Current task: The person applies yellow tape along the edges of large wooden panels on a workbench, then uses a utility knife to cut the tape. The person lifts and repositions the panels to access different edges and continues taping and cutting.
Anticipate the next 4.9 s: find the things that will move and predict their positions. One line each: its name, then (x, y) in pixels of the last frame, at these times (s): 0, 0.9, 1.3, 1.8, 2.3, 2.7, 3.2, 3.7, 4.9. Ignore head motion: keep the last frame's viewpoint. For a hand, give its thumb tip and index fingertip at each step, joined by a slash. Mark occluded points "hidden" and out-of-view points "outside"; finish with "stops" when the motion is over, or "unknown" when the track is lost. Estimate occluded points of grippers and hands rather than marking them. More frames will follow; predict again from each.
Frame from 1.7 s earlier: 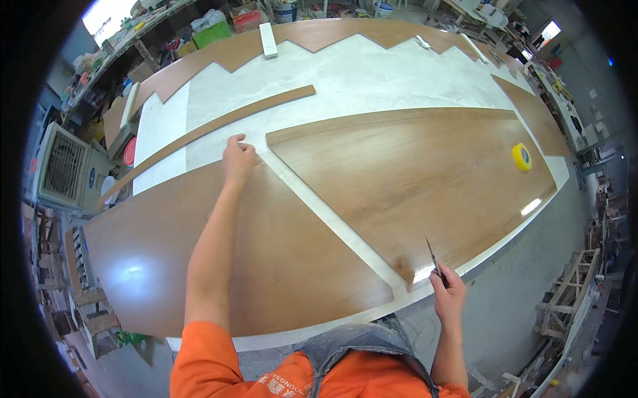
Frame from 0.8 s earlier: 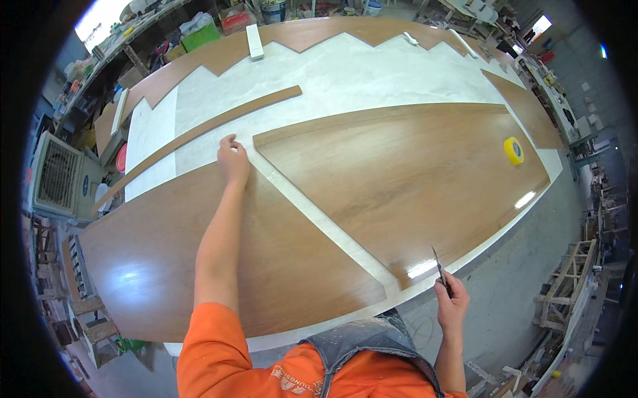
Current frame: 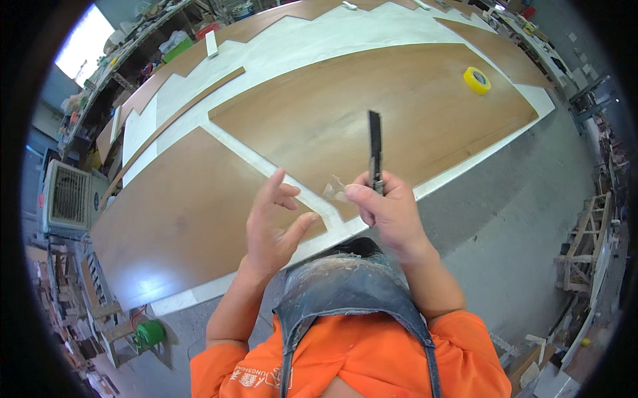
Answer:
yellow tape roll: (477, 81) (477, 81) (477, 81) (477, 81) (477, 81) (477, 81) (477, 81) (469, 77) (237, 286)
utility knife: (376, 156) (456, 205) (424, 205) (403, 221) (387, 226) (383, 208) (476, 165) (529, 205) (303, 211)
clear tape scrap: (337, 190) (412, 239) (376, 230) (368, 230) (365, 218) hidden hidden hidden hidden
left hand: (314, 216)/(287, 174) (387, 250)/(371, 217) (365, 248)/(356, 222) (359, 236)/(361, 216) (358, 223)/(359, 214) (376, 207)/(377, 201) (465, 166)/(467, 162) (463, 98)/(465, 82) (268, 299)/(254, 290)
right hand: (349, 190)/(351, 194) (428, 237)/(426, 238) (394, 235)/(391, 235) (378, 237)/(376, 234) (368, 231)/(373, 219) (389, 217)/(400, 194) (474, 171)/(475, 161) (518, 214)/(519, 220) (320, 225)/(315, 204)

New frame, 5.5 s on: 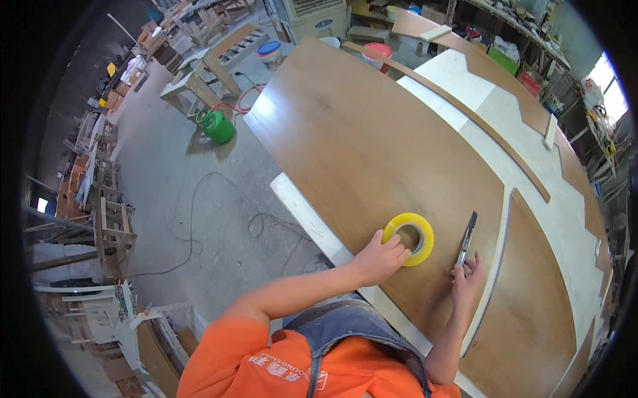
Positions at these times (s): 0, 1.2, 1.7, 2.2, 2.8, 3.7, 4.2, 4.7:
utility knife: (466, 242) (469, 225) stops
narrow wooden edge strip: (329, 219) (335, 215) (317, 203) (315, 199) (316, 198) (348, 235) (341, 222) (256, 124)
left hand: (396, 264)/(404, 254) (227, 127)/(228, 120) (248, 124)/(252, 120) (247, 122)/(249, 120) (247, 120)/(250, 117) (241, 114)/(244, 111) (244, 117)/(247, 114) (302, 146)/(303, 131)
right hand: (457, 267)/(475, 254) (469, 343)/(476, 342) (472, 357)/(479, 354) (469, 355)/(477, 352) (469, 359)/(479, 355) (460, 347)/(470, 345) (461, 350)/(472, 348) (454, 307)/(470, 300)

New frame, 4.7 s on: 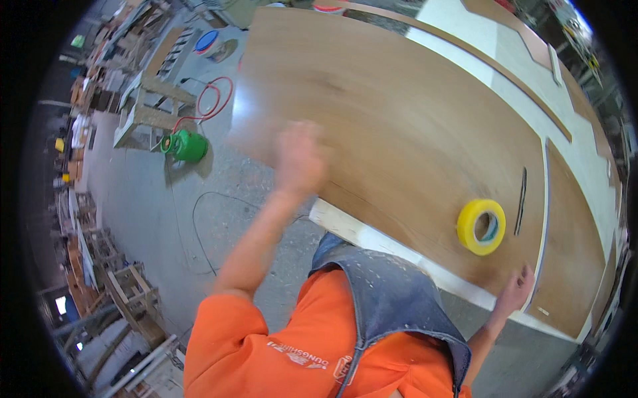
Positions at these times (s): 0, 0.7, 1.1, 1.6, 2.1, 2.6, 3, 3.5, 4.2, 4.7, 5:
yellow tape roll: (481, 226) (485, 226) (489, 220) (432, 242) (402, 231) (438, 255) (509, 290) (505, 285) (499, 282) (493, 274) (489, 271)
left hand: (324, 151)/(320, 131) (185, 101)/(171, 109) (273, 134)/(264, 110) (412, 238)/(416, 200) (367, 198)/(365, 194) (269, 137)/(270, 140) (236, 129)/(235, 134) (239, 128)/(238, 134) (239, 129)/(238, 132) (226, 126)/(227, 129) (225, 125)/(225, 129)
right hand: (515, 277)/(527, 267) (470, 245)/(474, 217) (486, 225)/(491, 212) (437, 218)/(429, 218) (405, 216)/(404, 212) (451, 271)/(452, 229) (514, 299)/(517, 288) (511, 292)/(514, 284) (507, 289)/(508, 284) (492, 277)/(500, 274) (486, 272)/(497, 271)

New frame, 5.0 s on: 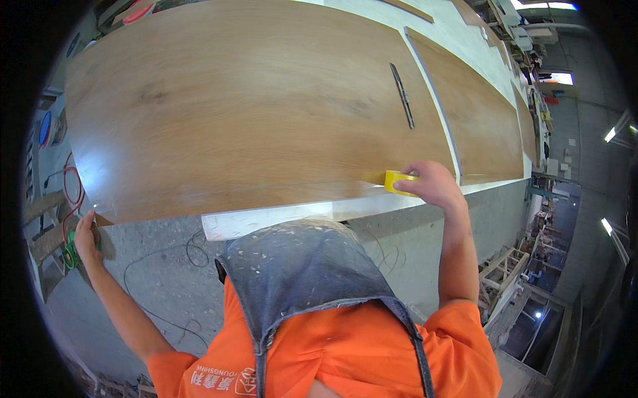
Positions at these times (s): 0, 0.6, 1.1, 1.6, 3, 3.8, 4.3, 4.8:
yellow tape roll: (401, 183) (379, 174) (381, 174) (393, 171) (442, 172) (465, 174) (462, 175) (470, 173)
left hand: (89, 211)/(92, 214) (87, 217)/(89, 219) (287, 160)/(265, 124) (66, 196)/(51, 208) (334, 141)/(315, 116) (413, 148)/(402, 128) (422, 155)/(414, 137) (320, 116)/(293, 110)
right hand: (398, 185)/(408, 177) (375, 177)/(388, 171) (379, 169)/(390, 159) (390, 166)/(402, 158) (444, 180)/(440, 173) (465, 176)/(467, 173) (462, 175)/(459, 168) (473, 168)/(473, 156)

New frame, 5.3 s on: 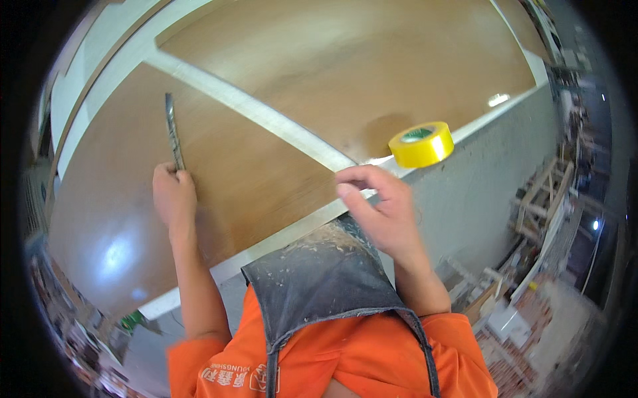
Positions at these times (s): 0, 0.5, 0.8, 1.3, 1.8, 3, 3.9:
utility knife: (173, 134) (365, 178) (378, 216) (363, 193) (347, 171) (349, 174) (362, 195)
left hand: (178, 173)/(172, 168) (302, 229)/(304, 217) (354, 156)/(356, 129) (387, 153)/(393, 140) (398, 160)/(409, 147) (400, 159)/(406, 151) (401, 159)/(405, 150)
right hand: (341, 191)/(340, 179) (327, 209)/(320, 195) (365, 240)/(367, 224) (351, 235)/(354, 216) (349, 225)/(346, 200) (348, 220)/(352, 206) (352, 236)/(359, 225)

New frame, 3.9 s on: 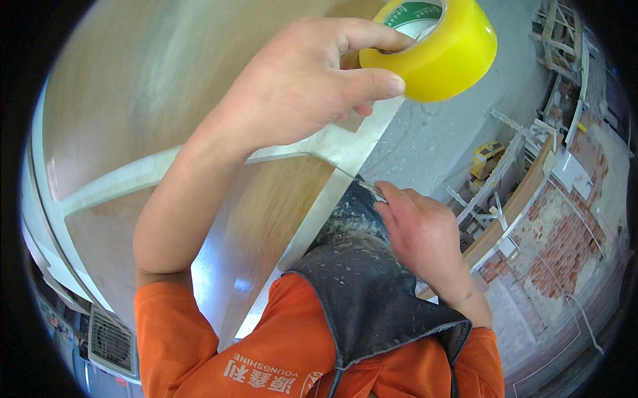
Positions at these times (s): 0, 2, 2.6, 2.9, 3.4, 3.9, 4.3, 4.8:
yellow tape roll: (431, 47) (434, 32) (319, 20) (68, 156) (131, 290) (171, 288) (157, 273) (160, 270)
utility knife: (361, 183) (340, 178) (364, 167) (404, 187) (311, 118) (377, 113) (422, 125) (426, 101)
left hand: (400, 85)/(399, 53) (405, 57)/(414, 36) (238, 60)/(257, 11) (91, 238)/(88, 183) (159, 305)/(141, 285) (198, 286)/(180, 280) (180, 272)/(163, 268) (182, 261)/(163, 267)
right hand: (380, 209)/(383, 188) (371, 204)/(369, 181) (396, 191)/(395, 175) (409, 204)/(411, 187) (321, 137)/(327, 126) (379, 129)/(390, 121) (415, 130)/(418, 122) (422, 107)/(418, 99)

